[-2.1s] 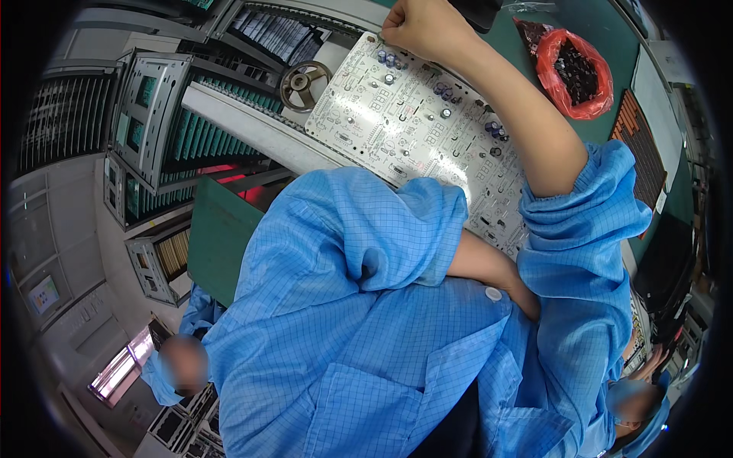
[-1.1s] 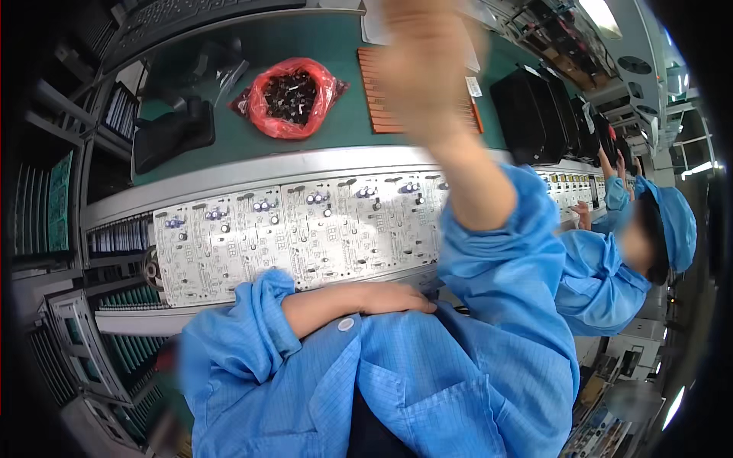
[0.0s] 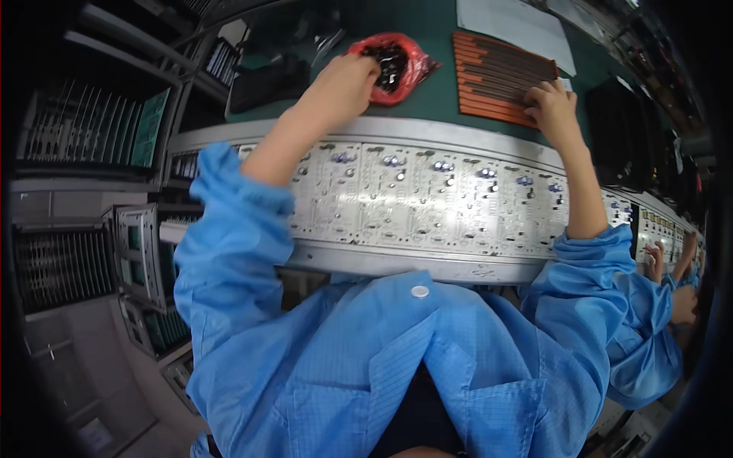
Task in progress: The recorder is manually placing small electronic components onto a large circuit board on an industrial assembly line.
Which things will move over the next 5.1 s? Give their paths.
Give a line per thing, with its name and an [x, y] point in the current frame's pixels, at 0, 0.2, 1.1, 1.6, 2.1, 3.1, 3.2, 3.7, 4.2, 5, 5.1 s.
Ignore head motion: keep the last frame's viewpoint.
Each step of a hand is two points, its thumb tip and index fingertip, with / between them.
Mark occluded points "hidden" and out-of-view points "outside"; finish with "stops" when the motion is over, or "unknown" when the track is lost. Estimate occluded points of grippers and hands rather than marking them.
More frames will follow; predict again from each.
white circuit board panel: [307, 192] [307, 192] [293, 203] [307, 188] [299, 190] [290, 188] stops
white circuit board panel: [426, 200] [426, 200] [426, 200] [458, 208] [444, 202] [394, 180] stops
small black IC chip: hidden hidden [435, 182] hidden hidden [316, 234] [343, 210] [364, 165] stops
left hand: [372, 80]/[376, 74] [384, 65]/[387, 59] [230, 179]/[232, 191] [228, 187]/[232, 187] [234, 189]/[238, 186] [316, 65]/[312, 66] [320, 62]/[316, 64] [310, 59]/[308, 57] [303, 66]/[303, 62] [313, 158]/[318, 152] [312, 160]/[317, 154]
right hand: [533, 111]/[532, 102] [531, 110]/[531, 102] [460, 188]/[453, 172] [307, 235]/[302, 219] [279, 231]/[272, 216] [327, 244]/[323, 235] [352, 218]/[350, 210] [376, 168]/[371, 158] [376, 173]/[373, 163] stops

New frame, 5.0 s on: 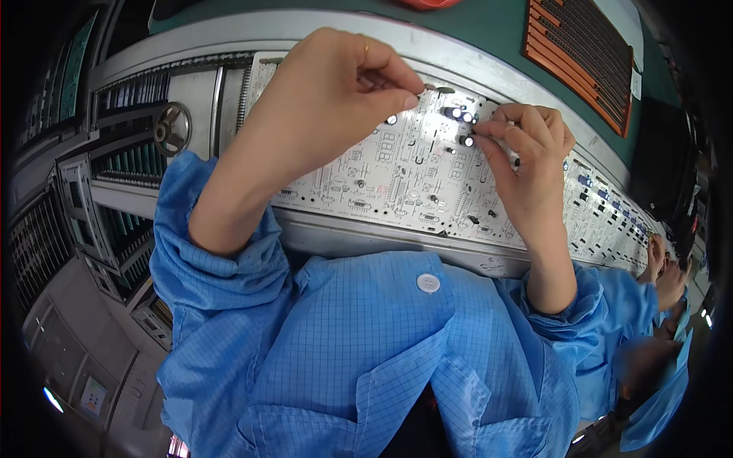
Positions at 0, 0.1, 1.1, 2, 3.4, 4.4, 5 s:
small black IC chip: hidden hidden hidden hidden [475, 142] [407, 109] [405, 111]
small black capacitor: [418, 96] [414, 101] [423, 148] [422, 195] hidden hidden hidden
left hand: [409, 104]/[412, 90] [406, 107]/[409, 94] [415, 141]/[420, 134] [410, 197]/[414, 188] outside outside [394, 33]/[404, 30]
right hand: [485, 143]/[487, 128] [485, 145]/[487, 130] [555, 37]/[552, 27] [628, 83]/[629, 79] [489, 151]/[493, 140] [425, 119]/[423, 104] [421, 118]/[421, 105]

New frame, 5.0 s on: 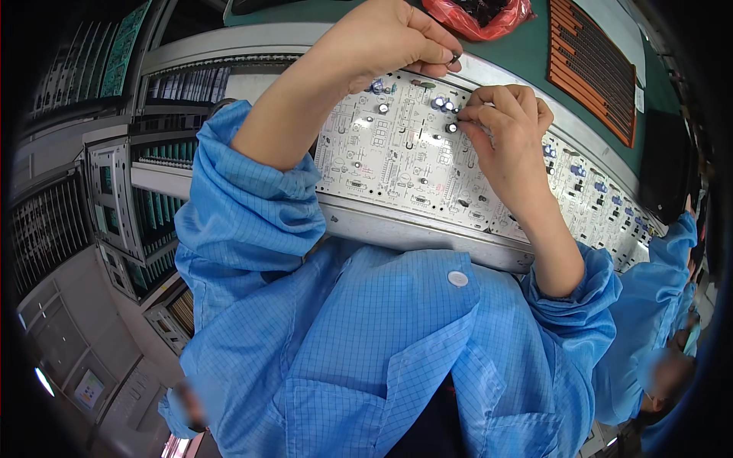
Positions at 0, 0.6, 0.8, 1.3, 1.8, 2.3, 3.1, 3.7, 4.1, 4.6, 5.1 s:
small black IC chip: hidden hidden hidden hidden hidden hidden hidden [591, 88] [578, 95] [563, 109] [508, 137]
small black capacitor: [455, 58] [442, 67] [436, 67] [433, 72] [432, 74] [431, 73] [428, 125] [415, 179] [405, 178] hidden hidden
left hand: [452, 55]/[457, 54] [437, 62]/[441, 57] [433, 67]/[436, 59] [432, 72]/[434, 65] [429, 74]/[433, 69] [428, 74]/[433, 68] [425, 125]/[428, 117] [404, 181]/[406, 174] [395, 182]/[397, 172] [402, 192]/[410, 177] outside
right hand: [468, 128]/[469, 117] [472, 127]/[470, 118] [470, 127]/[468, 117] [468, 130]/[467, 121] [467, 131]/[467, 125] [482, 139]/[473, 126] [575, 65]/[574, 54] [616, 110]/[612, 87] [602, 119]/[601, 95] [587, 126]/[588, 105] [532, 145]/[535, 130]

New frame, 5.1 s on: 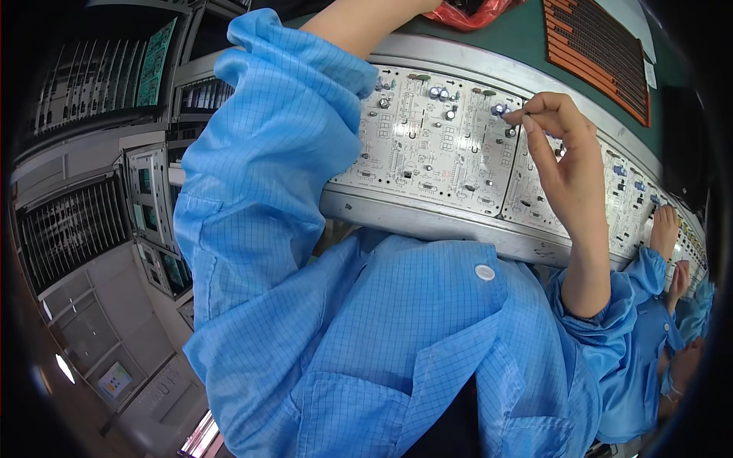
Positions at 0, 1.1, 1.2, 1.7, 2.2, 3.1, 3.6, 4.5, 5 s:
small black IC chip: [506, 117] [440, 113] [429, 102] [394, 95] [395, 92] [399, 96] [397, 94] [390, 94] [390, 94]
small black capacitor: hidden hidden hidden hidden [411, 37] [404, 32] [401, 33] [353, 149] [352, 153]
left hand: outside [425, 48]/[428, 47] [419, 44]/[423, 44] [397, 33]/[406, 34] [401, 34]/[409, 37] [398, 31]/[405, 33] [393, 28]/[400, 28] [345, 150]/[346, 144] [345, 157]/[347, 150]
right hand: [532, 123]/[533, 107] [450, 123]/[450, 109] [440, 109]/[438, 95] [405, 100]/[406, 92] [410, 97]/[410, 88] [419, 103]/[418, 91] [419, 104]/[412, 92] [546, 102]/[540, 82] [549, 113]/[544, 94]

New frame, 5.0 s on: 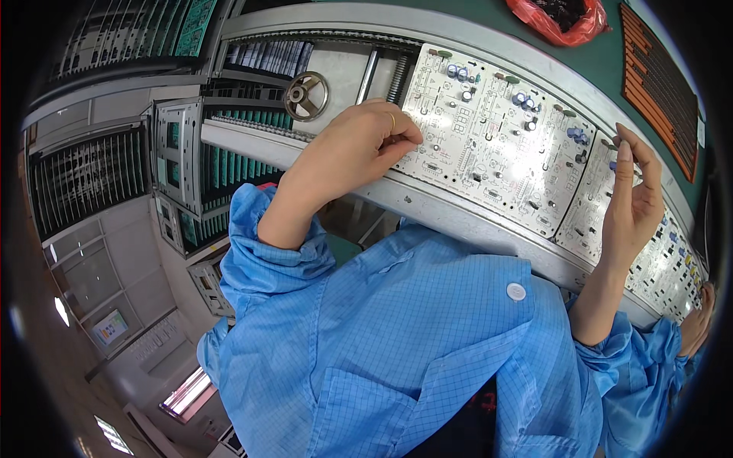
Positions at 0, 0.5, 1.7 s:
white circuit board panel: [499, 143] [498, 142] [516, 148]
white circuit board panel: [590, 212] [590, 212] [616, 218]
left hand: [410, 148]/[413, 140] [404, 159]/[421, 139] [462, 213]/[473, 170]
right hand: [622, 151]/[621, 130] [606, 188]/[605, 165] [577, 266]/[582, 243]

